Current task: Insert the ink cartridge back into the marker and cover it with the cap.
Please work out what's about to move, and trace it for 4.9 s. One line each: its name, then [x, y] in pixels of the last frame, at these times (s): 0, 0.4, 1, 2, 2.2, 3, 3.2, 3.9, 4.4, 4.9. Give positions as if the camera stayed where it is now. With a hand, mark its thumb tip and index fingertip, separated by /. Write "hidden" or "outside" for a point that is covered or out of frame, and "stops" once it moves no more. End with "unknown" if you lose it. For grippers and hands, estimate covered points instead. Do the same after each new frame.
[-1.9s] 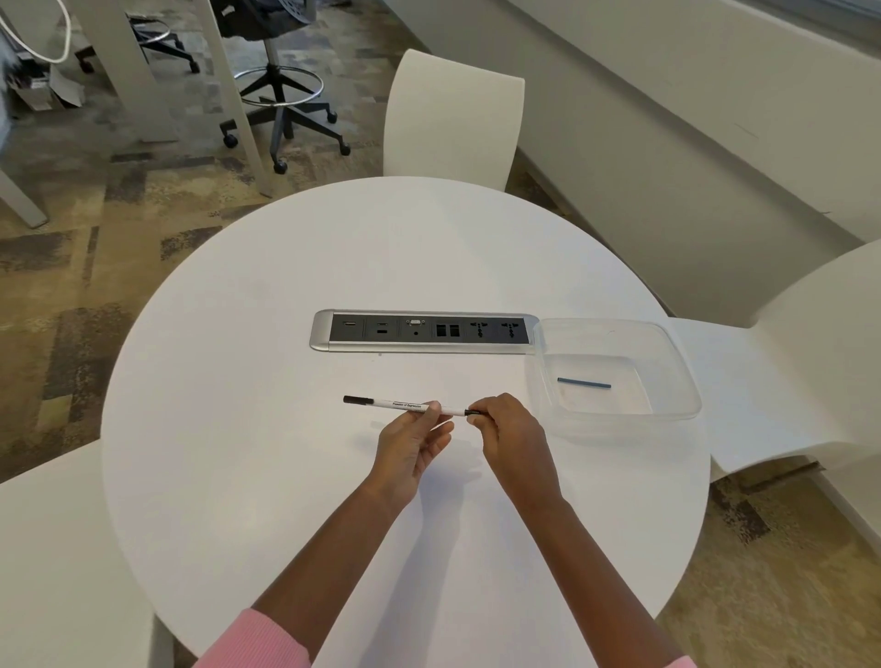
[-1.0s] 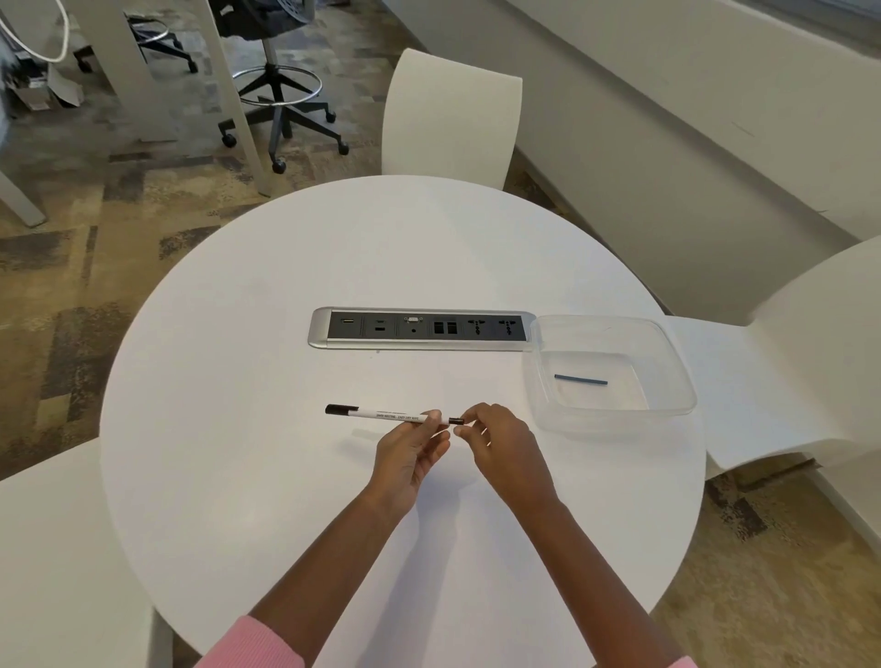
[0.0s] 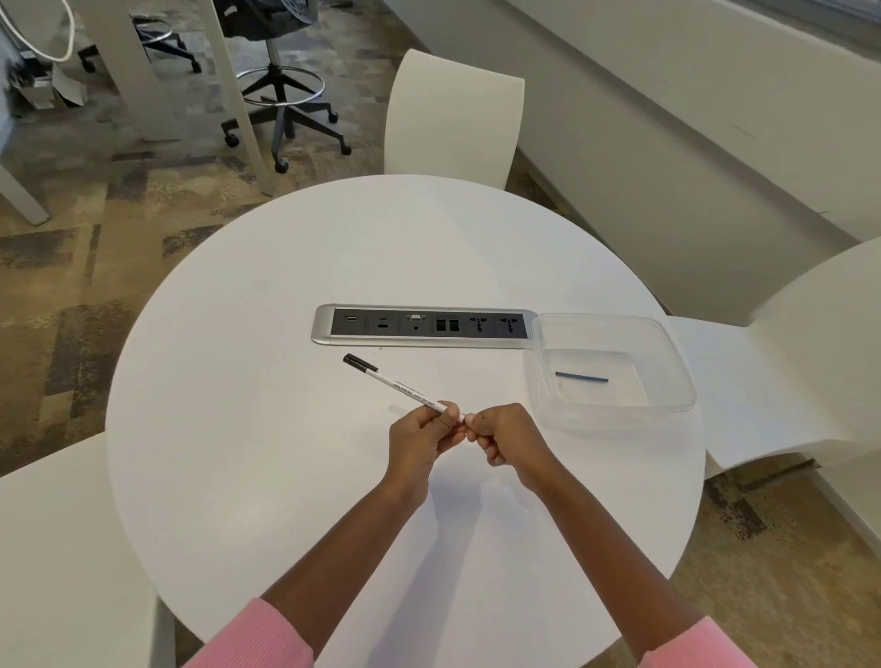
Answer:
white marker with black cap: [407, 393] [401, 395] [408, 392] [406, 387] [409, 385] [412, 381] [412, 378] [415, 383] [407, 381] [395, 374]
left hand: [456, 407]/[464, 413] [450, 405]/[456, 408] [458, 410]/[465, 411] [454, 396]/[460, 396] [457, 396]/[465, 398] [463, 403]/[472, 411] [461, 395]/[470, 401] [432, 381]/[441, 379] [426, 381]/[434, 381] [412, 372]/[420, 369]
right hand: [467, 418]/[472, 441] [465, 410]/[464, 435] [471, 416]/[476, 436] [467, 407]/[472, 416] [473, 405]/[477, 421] [469, 414]/[470, 434] [469, 399]/[466, 431] [480, 402]/[481, 408] [475, 411]/[464, 428] [464, 400]/[463, 389]

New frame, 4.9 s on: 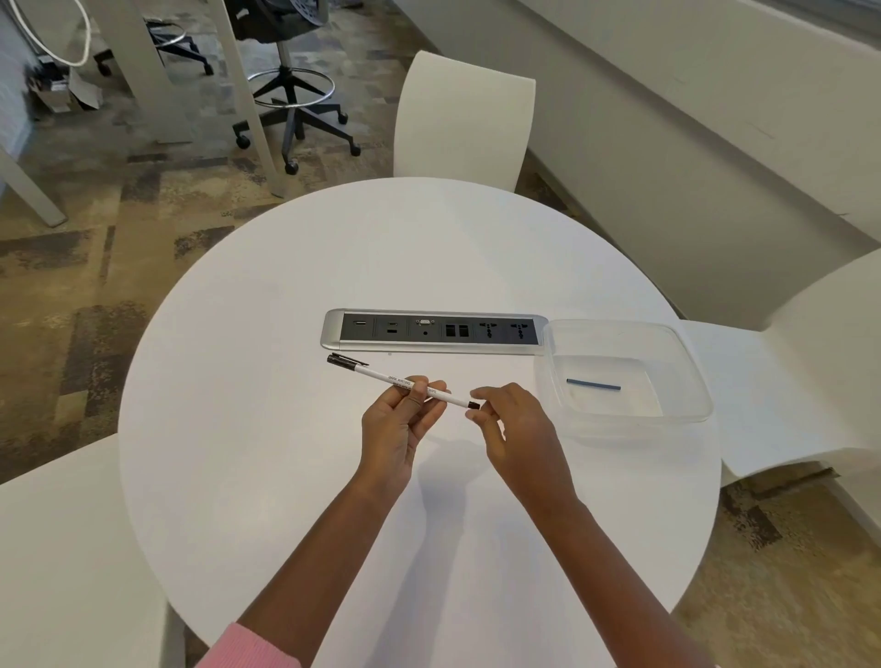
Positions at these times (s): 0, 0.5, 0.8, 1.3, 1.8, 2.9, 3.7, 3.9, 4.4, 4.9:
white marker with black cap: [405, 383] [407, 391] [407, 390] [403, 388] [408, 400] [416, 401] [414, 404] stops
right hand: [474, 410]/[473, 399] [482, 402]/[484, 408] [483, 414]/[484, 421] [477, 407]/[470, 399] [482, 402]/[479, 399] [488, 417]/[485, 414] [487, 415]/[477, 426] [483, 425]/[483, 417] [486, 422]/[481, 437] [484, 421]/[480, 424]

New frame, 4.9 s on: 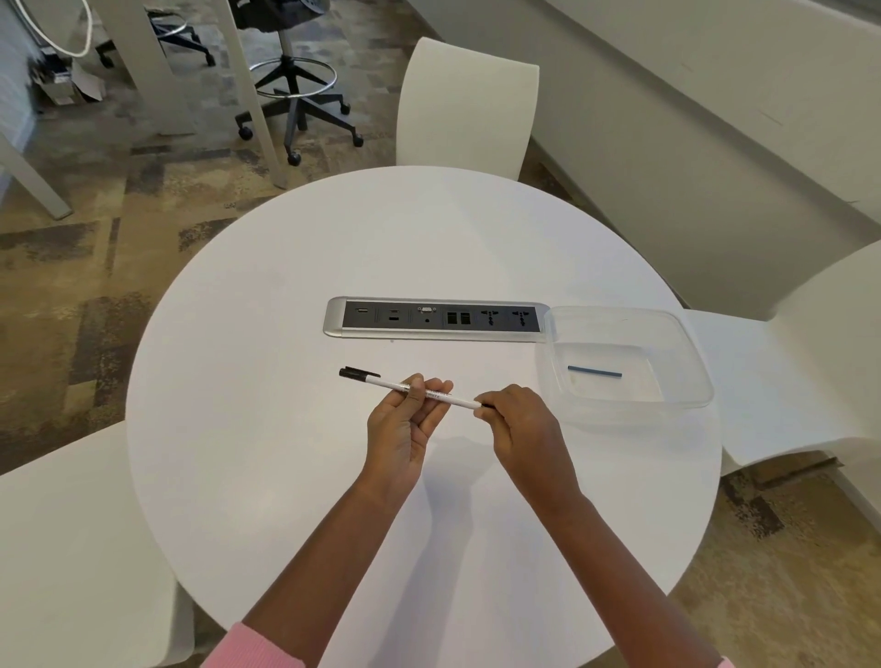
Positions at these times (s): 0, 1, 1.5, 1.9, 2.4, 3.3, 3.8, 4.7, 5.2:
white marker with black cap: [416, 391] [413, 391] [412, 385] [421, 390] [440, 410] [401, 390] [402, 383] [426, 394] [462, 390]
left hand: [422, 379]/[430, 377] [425, 381]/[431, 385] [420, 374]/[426, 374] [435, 382]/[440, 385] [454, 404]/[463, 401] [418, 389]/[424, 385] [424, 383]/[430, 382] [443, 396]/[452, 398] [433, 408]/[418, 381]
right hand: [484, 404]/[480, 407] [481, 413]/[479, 434] [475, 409]/[476, 407] [489, 422]/[478, 437] [458, 438]/[457, 438] [452, 407]/[454, 410] [459, 408]/[460, 433] [453, 425]/[455, 428] [464, 431]/[473, 429]

